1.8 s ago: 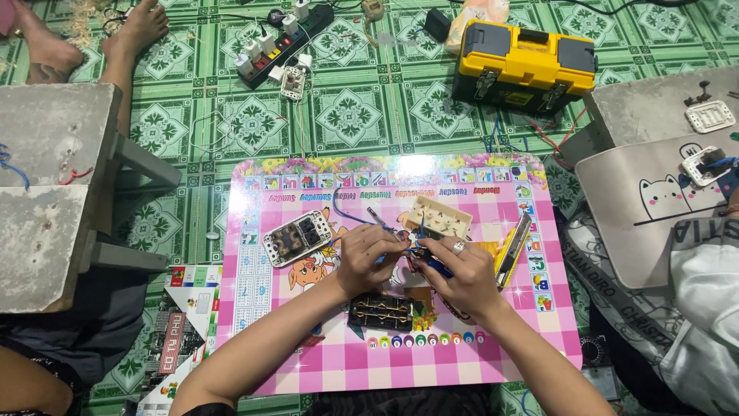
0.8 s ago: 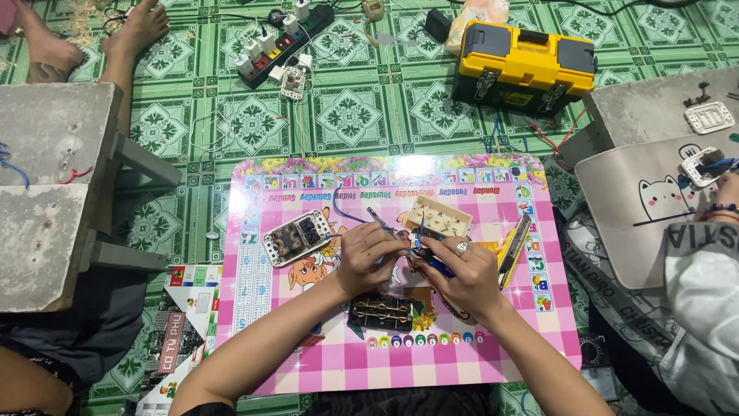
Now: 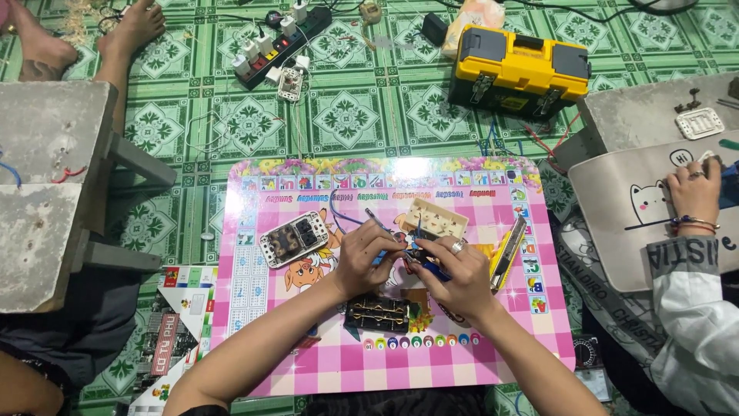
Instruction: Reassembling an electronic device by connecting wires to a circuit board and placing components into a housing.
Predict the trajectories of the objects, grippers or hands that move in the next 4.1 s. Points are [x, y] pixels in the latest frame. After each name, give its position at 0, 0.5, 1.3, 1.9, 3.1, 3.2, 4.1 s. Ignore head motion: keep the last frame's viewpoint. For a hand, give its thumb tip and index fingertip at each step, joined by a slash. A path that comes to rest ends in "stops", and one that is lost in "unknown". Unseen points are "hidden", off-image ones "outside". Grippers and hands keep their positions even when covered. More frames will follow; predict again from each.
left hand: [406, 247]/[402, 248] [405, 248]/[401, 248] [405, 243]/[401, 248] [415, 259]/[398, 257] [418, 246]/[376, 265] [418, 246]/[377, 265] [407, 242]/[398, 249]
right hand: [416, 262]/[418, 240] [418, 262]/[417, 242] [415, 262]/[415, 246] [415, 266]/[418, 249] [417, 261]/[410, 255] [418, 260]/[408, 254] [422, 257]/[417, 240]

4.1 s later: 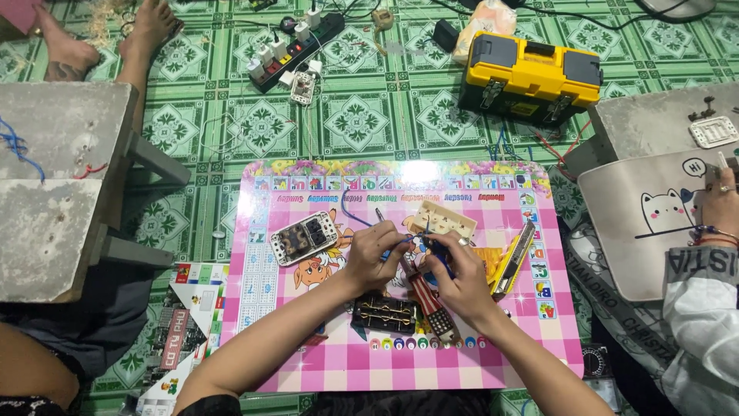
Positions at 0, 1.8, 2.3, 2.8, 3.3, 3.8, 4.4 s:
left hand: [412, 240]/[403, 248] [410, 247]/[414, 243] [410, 231]/[417, 210] [424, 256]/[428, 251] [407, 245]/[407, 243] [400, 235]/[398, 231] [410, 235]/[407, 234]

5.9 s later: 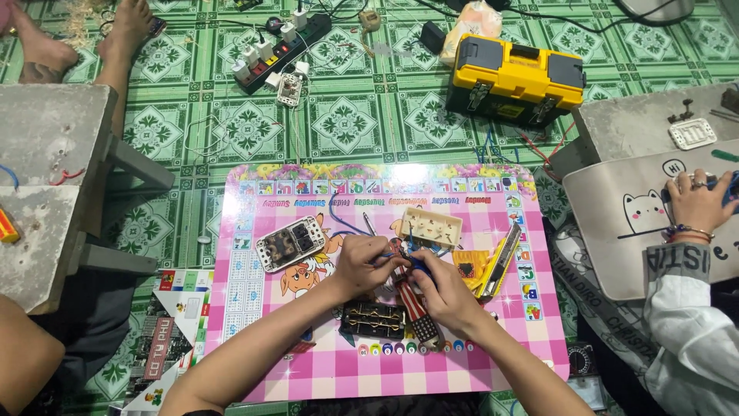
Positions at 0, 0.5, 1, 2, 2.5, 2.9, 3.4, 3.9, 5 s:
blue wire: [390, 255] [388, 253] [392, 238] [399, 244] [400, 245] [400, 246] [392, 253] [389, 249] [397, 238]
left hand: [408, 257]/[379, 264] [413, 253]/[370, 269] [393, 235]/[383, 254] [398, 243]/[392, 257] [400, 244]/[393, 258] [401, 244]/[394, 258] [409, 253]/[366, 266] [413, 250]/[371, 269] [396, 238]/[401, 238]
right hand: [418, 273]/[404, 265] [423, 268]/[403, 267] [428, 265]/[415, 246] [418, 266]/[409, 246] [418, 266]/[410, 248] [420, 268]/[411, 253] [416, 268]/[402, 258] [421, 262]/[403, 260] [415, 265]/[410, 249]

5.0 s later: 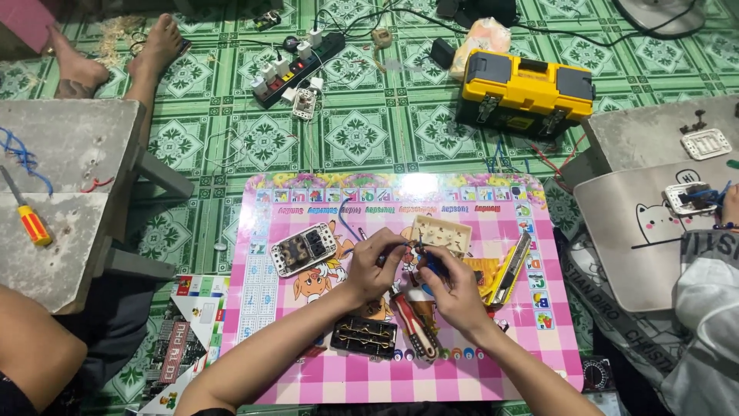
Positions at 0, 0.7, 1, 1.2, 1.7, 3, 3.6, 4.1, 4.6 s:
blue-handled wire cutters: [431, 261] [426, 261] [430, 263] [434, 261] [420, 280] [440, 270] [445, 259] [448, 264] [439, 270]
blue wire: [405, 244] [398, 250] [383, 241] [391, 238] [398, 258] hidden hidden hidden hidden
left hand: [405, 244]/[409, 244] [421, 259]/[391, 260] [409, 242]/[368, 251] [416, 246]/[386, 249] [407, 252]/[404, 251] [423, 267]/[422, 264] [423, 267]/[422, 267] [420, 267]/[418, 265] [415, 268]/[416, 270]
right hand: [424, 271]/[419, 256] [420, 271]/[409, 262] [430, 271]/[417, 267] [434, 269]/[423, 261] [415, 289]/[420, 253] [446, 262]/[450, 259] [447, 248]/[455, 245] [444, 260]/[449, 257] [441, 265]/[443, 261]

